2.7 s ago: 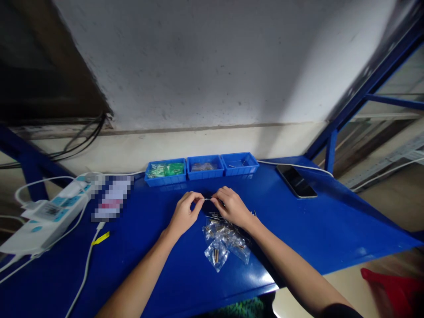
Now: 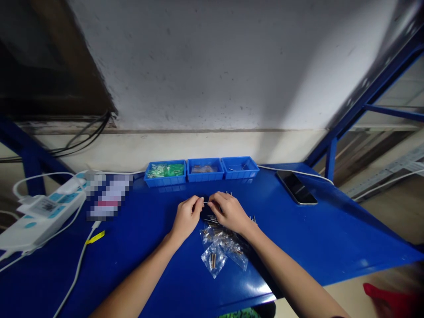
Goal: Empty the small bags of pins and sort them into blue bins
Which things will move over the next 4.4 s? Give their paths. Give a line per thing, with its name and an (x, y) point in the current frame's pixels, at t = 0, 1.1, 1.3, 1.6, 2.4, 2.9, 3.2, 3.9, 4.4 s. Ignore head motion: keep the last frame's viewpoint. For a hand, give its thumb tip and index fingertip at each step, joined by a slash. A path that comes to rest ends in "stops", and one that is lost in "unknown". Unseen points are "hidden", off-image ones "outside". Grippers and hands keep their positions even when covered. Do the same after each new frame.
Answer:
thin metal pin: hidden (213, 217) (210, 213) (205, 203) (207, 201) (207, 196) (228, 181) hidden hidden
left hand: (202, 199)/(201, 210) (207, 216)/(209, 218) (205, 210)/(206, 214) (200, 200)/(201, 204) (201, 200)/(202, 202) (205, 203)/(208, 207) (208, 207)/(210, 199) (204, 203)/(206, 203) (205, 205)/(207, 204)
right hand: (210, 203)/(210, 205) (240, 176)/(242, 174) (222, 192)/(220, 190) (212, 205)/(213, 205) (213, 201)/(213, 206) (216, 197)/(215, 202) (237, 181)/(235, 191) (222, 187)/(217, 210) (213, 191)/(217, 212)

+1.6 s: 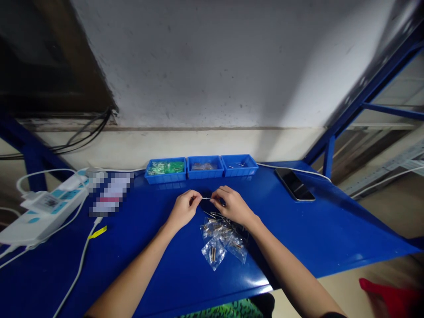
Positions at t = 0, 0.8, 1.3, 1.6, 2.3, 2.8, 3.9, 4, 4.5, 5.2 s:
thin metal pin: (205, 199) (207, 197) (207, 192) (228, 177) hidden hidden hidden hidden hidden hidden
left hand: (200, 196)/(201, 200) (201, 196)/(203, 198) (205, 199)/(208, 203) (208, 203)/(209, 195) (204, 199)/(207, 199) (206, 200)/(207, 200) (208, 205)/(207, 206) (209, 206)/(207, 207) (209, 206)/(208, 208) (209, 206)/(209, 210)
right hand: (212, 201)/(212, 201) (213, 197)/(212, 202) (215, 193)/(214, 198) (237, 178)/(235, 187) (221, 183)/(217, 205) (213, 187)/(217, 208) (215, 199)/(215, 198) (215, 199)/(215, 197) (215, 200)/(219, 191) (215, 199)/(211, 189)

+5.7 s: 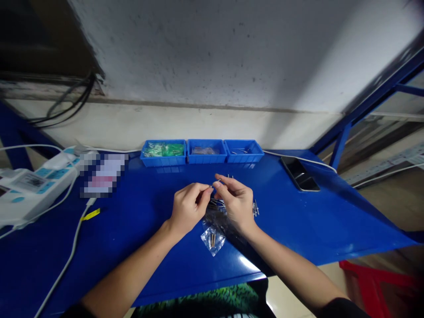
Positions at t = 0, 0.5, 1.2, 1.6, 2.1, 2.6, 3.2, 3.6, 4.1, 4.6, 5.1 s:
thin metal pin: hidden hidden (208, 197) (208, 185) (208, 185) (207, 189) (207, 186) stops
left hand: (208, 190)/(209, 194) (206, 186)/(207, 188) (202, 193)/(202, 197) (201, 185)/(203, 187) (198, 184)/(202, 181) (200, 184)/(203, 181) (200, 184)/(202, 190) (200, 183)/(201, 190) (201, 184)/(202, 187) (200, 185)/(200, 189) (199, 185)/(200, 192)
right hand: (216, 183)/(214, 177) (219, 182)/(215, 180) (231, 176)/(222, 173) (222, 183)/(214, 180) (224, 189)/(215, 187) (220, 192)/(210, 182) (213, 185)/(211, 190) (212, 186)/(210, 190) (213, 186)/(211, 189) (213, 186)/(212, 189) (213, 187)/(209, 186)

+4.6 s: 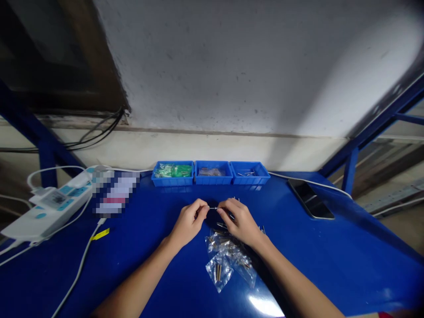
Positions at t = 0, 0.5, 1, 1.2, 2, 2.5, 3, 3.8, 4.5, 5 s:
thin metal pin: hidden hidden hidden hidden (220, 218) (217, 208) (216, 210) (216, 209) (215, 210) (255, 175)
left hand: (207, 208)/(207, 212) (206, 208)/(206, 216) (208, 209)/(210, 213) (208, 210)/(209, 211) (214, 216)/(217, 220) (211, 209)/(212, 212) (210, 209)/(213, 211) (211, 211)/(213, 210) (208, 208)/(211, 216) (217, 221)/(217, 225)
right hand: (220, 210)/(218, 213) (220, 211)/(216, 209) (220, 212)/(216, 212) (220, 210)/(218, 214) (234, 197)/(231, 192) (223, 207)/(222, 209) (219, 210)/(220, 214) (221, 210)/(218, 212) (222, 210)/(221, 212) (258, 178)/(257, 175)

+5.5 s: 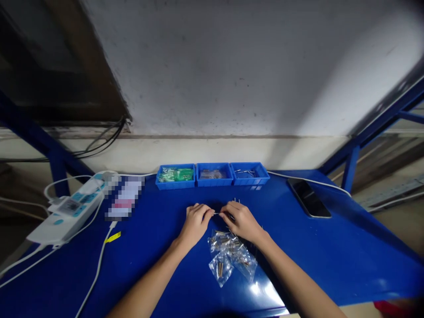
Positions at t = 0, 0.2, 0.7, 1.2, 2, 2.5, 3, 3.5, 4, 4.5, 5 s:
thin metal pin: (217, 214) (219, 211) (217, 210) (216, 212) (281, 185) hidden hidden hidden hidden hidden hidden
thin metal pin: hidden hidden hidden hidden hidden (227, 218) (220, 209) (218, 204) (220, 204) (218, 206) (222, 204)
left hand: (212, 210)/(212, 216) (214, 213)/(215, 214) (211, 210)/(212, 210) (210, 211)/(210, 221) (225, 200)/(227, 201) (220, 216)/(220, 219) (216, 204)/(215, 214) (214, 202)/(215, 204) (216, 204)/(216, 207) (214, 203)/(214, 210) (219, 206)/(218, 208)
right hand: (222, 214)/(221, 216) (225, 211)/(224, 214) (222, 213)/(219, 214) (223, 214)/(219, 213) (288, 191)/(284, 195) (257, 192)/(249, 190) (226, 212)/(225, 210) (226, 206)/(224, 208) (224, 207)/(224, 206) (224, 209)/(223, 207) (227, 203)/(225, 207)

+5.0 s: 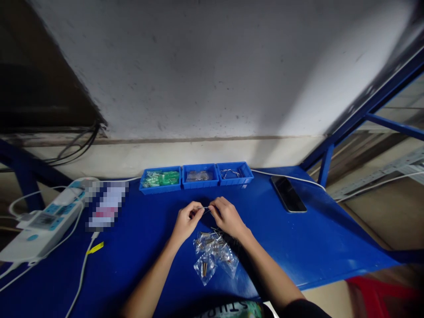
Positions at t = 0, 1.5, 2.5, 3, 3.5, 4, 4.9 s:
left hand: (203, 209)/(202, 211) (205, 212)/(205, 215) (203, 210)/(202, 207) (202, 209)/(205, 212) (199, 208)/(201, 211) (202, 210)/(203, 211) (209, 220)/(210, 220)
right hand: (211, 207)/(209, 210) (240, 185)/(241, 185) (211, 210)/(210, 211) (211, 211)/(210, 212) (211, 212)/(209, 208) (213, 210)/(211, 209) (230, 192)/(229, 185)

